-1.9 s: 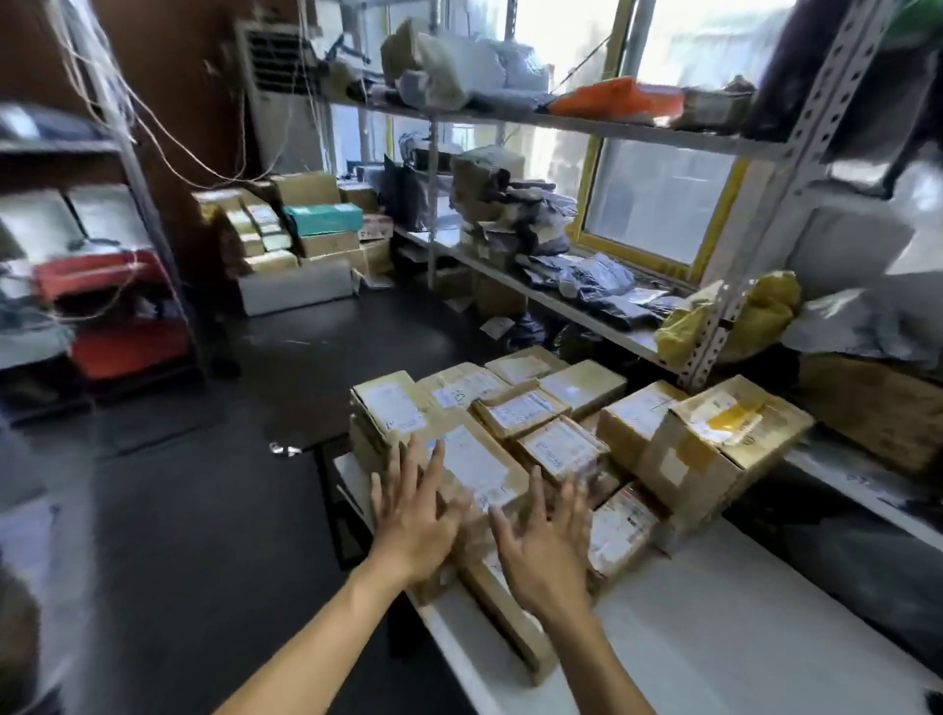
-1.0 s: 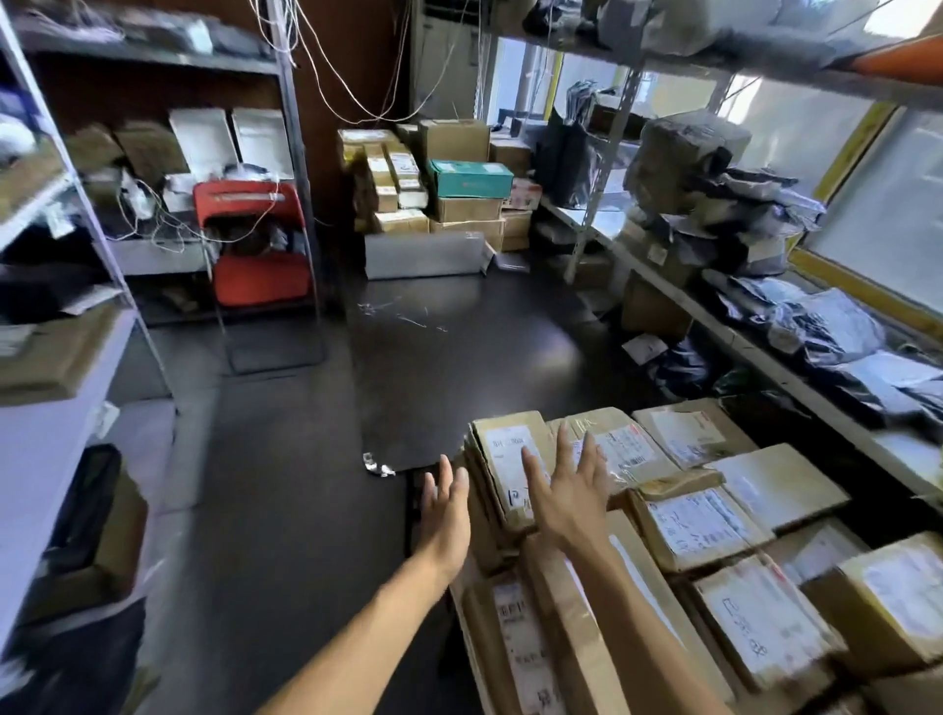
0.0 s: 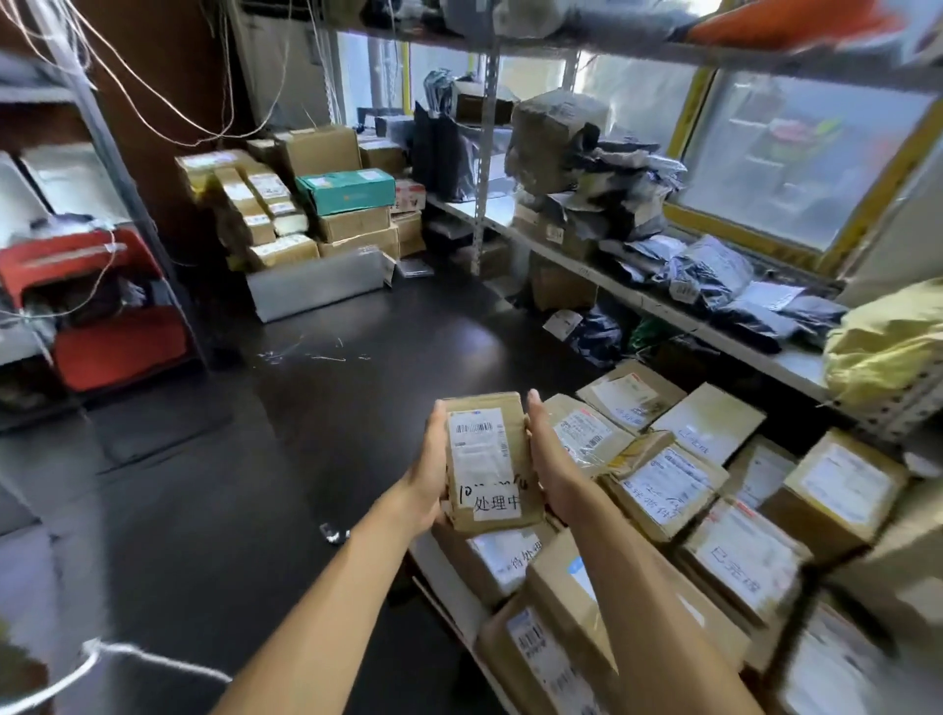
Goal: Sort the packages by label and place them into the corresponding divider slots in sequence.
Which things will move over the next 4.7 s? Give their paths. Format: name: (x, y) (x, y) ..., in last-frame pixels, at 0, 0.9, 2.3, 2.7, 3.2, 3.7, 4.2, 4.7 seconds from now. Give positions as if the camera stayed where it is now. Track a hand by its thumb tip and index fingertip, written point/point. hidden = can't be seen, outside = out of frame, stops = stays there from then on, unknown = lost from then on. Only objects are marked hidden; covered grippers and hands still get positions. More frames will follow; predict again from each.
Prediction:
flat brown box labeled 处理中: (488, 461) (779, 669) hidden hidden hidden hidden hidden hidden
left hand: (439, 410)/(494, 435) (786, 511)/(888, 655) unknown
right hand: (533, 399)/(487, 436) outside/(880, 675) unknown

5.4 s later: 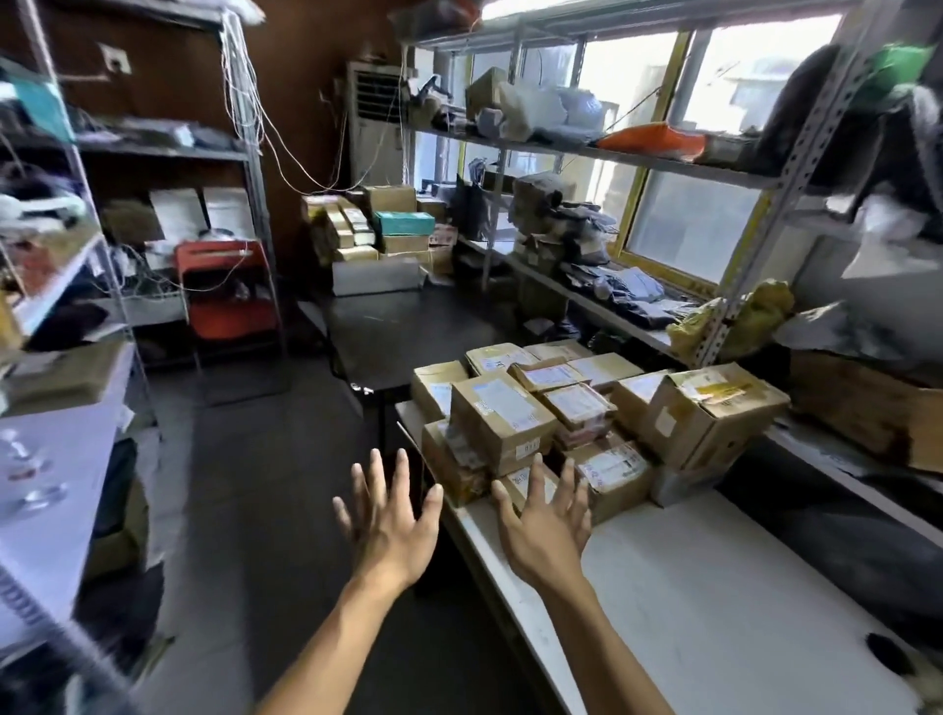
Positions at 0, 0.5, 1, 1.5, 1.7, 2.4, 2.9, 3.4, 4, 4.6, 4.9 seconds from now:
brown box with blue-marked 异常件 label: (502, 417) (502, 417) (499, 428) (500, 436) (497, 437) (530, 464) (620, 579) outside hidden hidden hidden
left hand: (431, 482)/(397, 446) (459, 402)/(434, 388) (463, 382)/(464, 408) (466, 373)/(487, 394) (465, 367)/(486, 394) (509, 387)/(519, 409) (597, 473)/(604, 532) outside unknown
right hand: (502, 478)/(538, 450) (501, 388)/(523, 377) (534, 353)/(531, 376) (516, 355)/(514, 394) (519, 346)/(513, 390) (578, 409)/(548, 418) (717, 574)/(648, 551) outside unknown

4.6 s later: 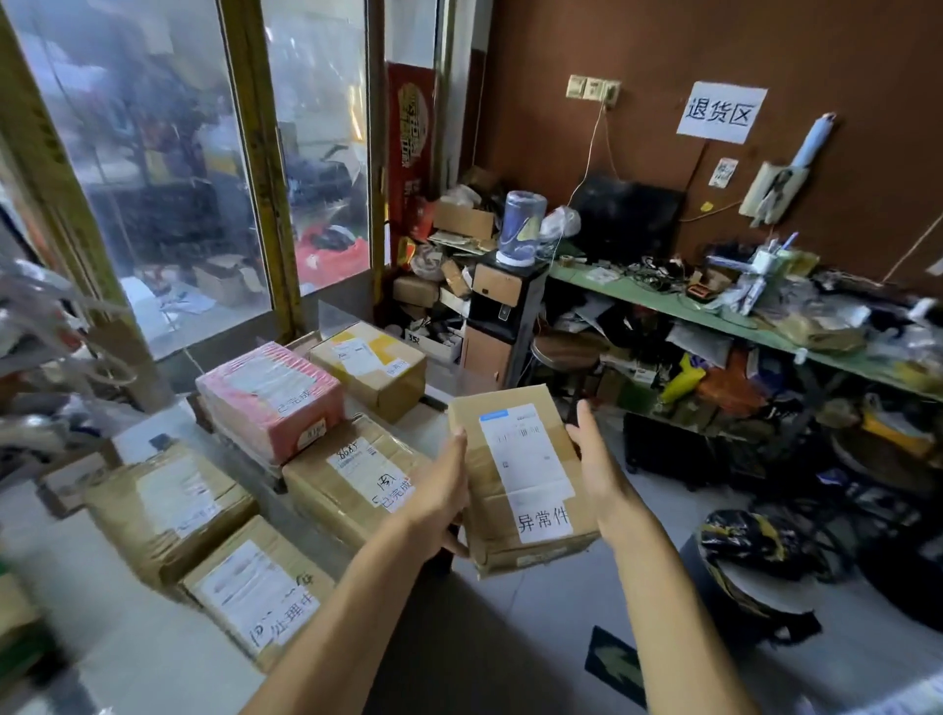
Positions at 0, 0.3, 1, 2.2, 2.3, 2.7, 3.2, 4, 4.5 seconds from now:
brown box with blue-marked 异常件 label: (523, 476) (523, 446) (457, 406) (436, 411) stops
left hand: (457, 429)/(483, 458) (457, 409)/(492, 430) (421, 380)/(450, 396) (189, 454)/(81, 476) (64, 587)/outside unknown
right hand: (580, 414)/(545, 434) (569, 377)/(539, 395) (465, 345)/(452, 379) (222, 442)/(202, 391) (126, 524)/(98, 453) outside unknown

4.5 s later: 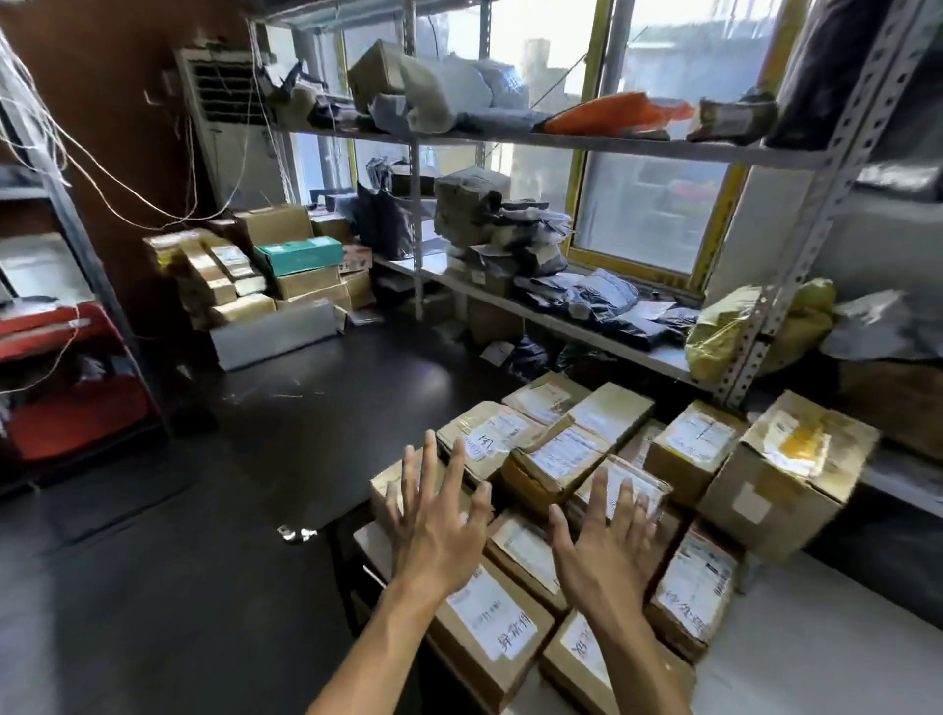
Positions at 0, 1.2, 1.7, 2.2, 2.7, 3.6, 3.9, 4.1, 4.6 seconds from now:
small yellow-taped box labeled 异常件: (560, 458) (558, 447) (565, 428) (660, 577) outside hidden hidden hidden hidden
left hand: (483, 480)/(455, 432) (559, 395)/(551, 406) (544, 383)/(565, 413) (622, 499)/(648, 542) outside unknown
right hand: (557, 501)/(613, 463) (598, 406)/(607, 427) (622, 414)/(584, 403) (764, 624)/(685, 561) unknown

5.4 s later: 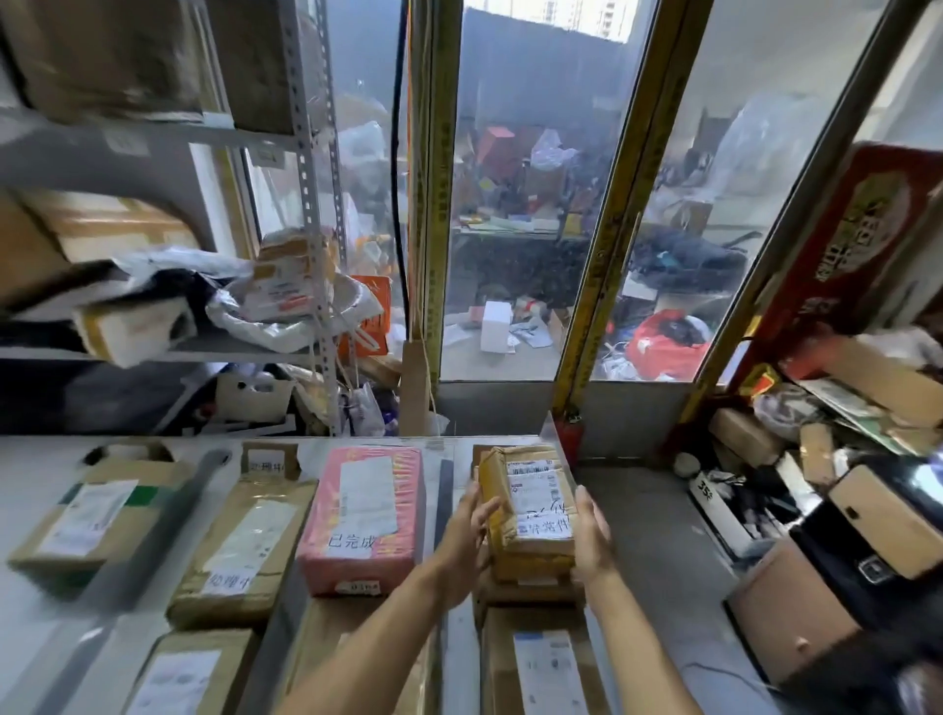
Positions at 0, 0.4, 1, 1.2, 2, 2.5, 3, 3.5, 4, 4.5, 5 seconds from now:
left hand: (480, 481)/(504, 498) (329, 441)/(331, 398) outside unknown
right hand: (573, 479)/(561, 494) (358, 443)/(397, 403) outside outside outside outside outside outside outside outside unknown

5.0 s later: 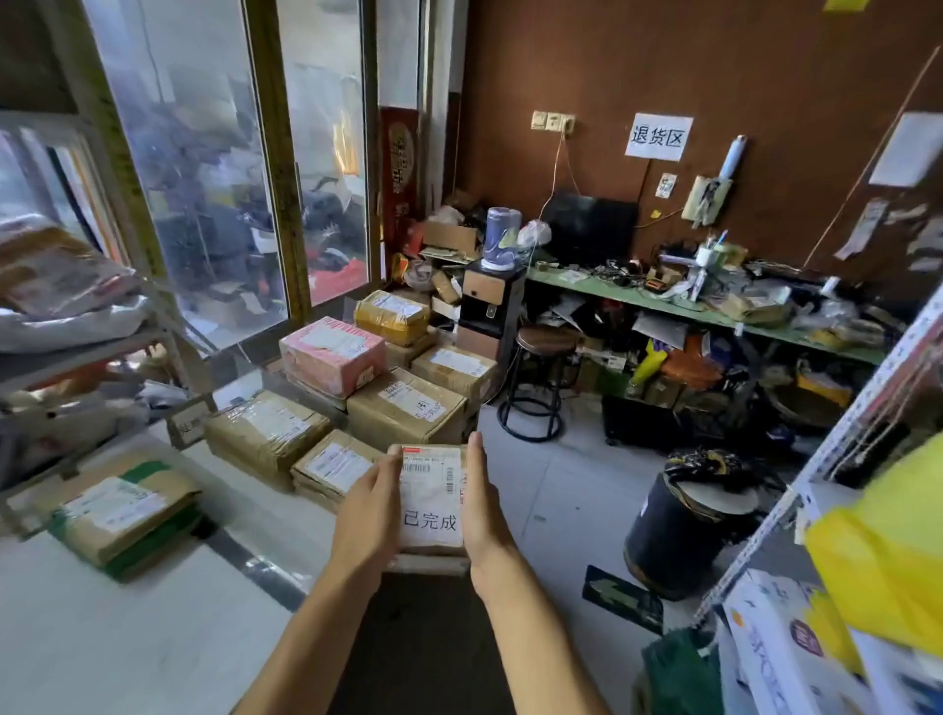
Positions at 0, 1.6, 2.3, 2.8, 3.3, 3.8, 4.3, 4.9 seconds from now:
small box with red-marked 已完成 label: (432, 503) (385, 286) (355, 286) (349, 294) hidden hidden hidden hidden
left hand: (394, 441)/(423, 468) (347, 274)/(366, 290) (317, 292)/(342, 289) (155, 428)/(79, 436) unknown
right hand: (467, 435)/(436, 453) (375, 256)/(353, 284) (358, 279)/(338, 301) (197, 398)/(165, 360) outside outside outside outside

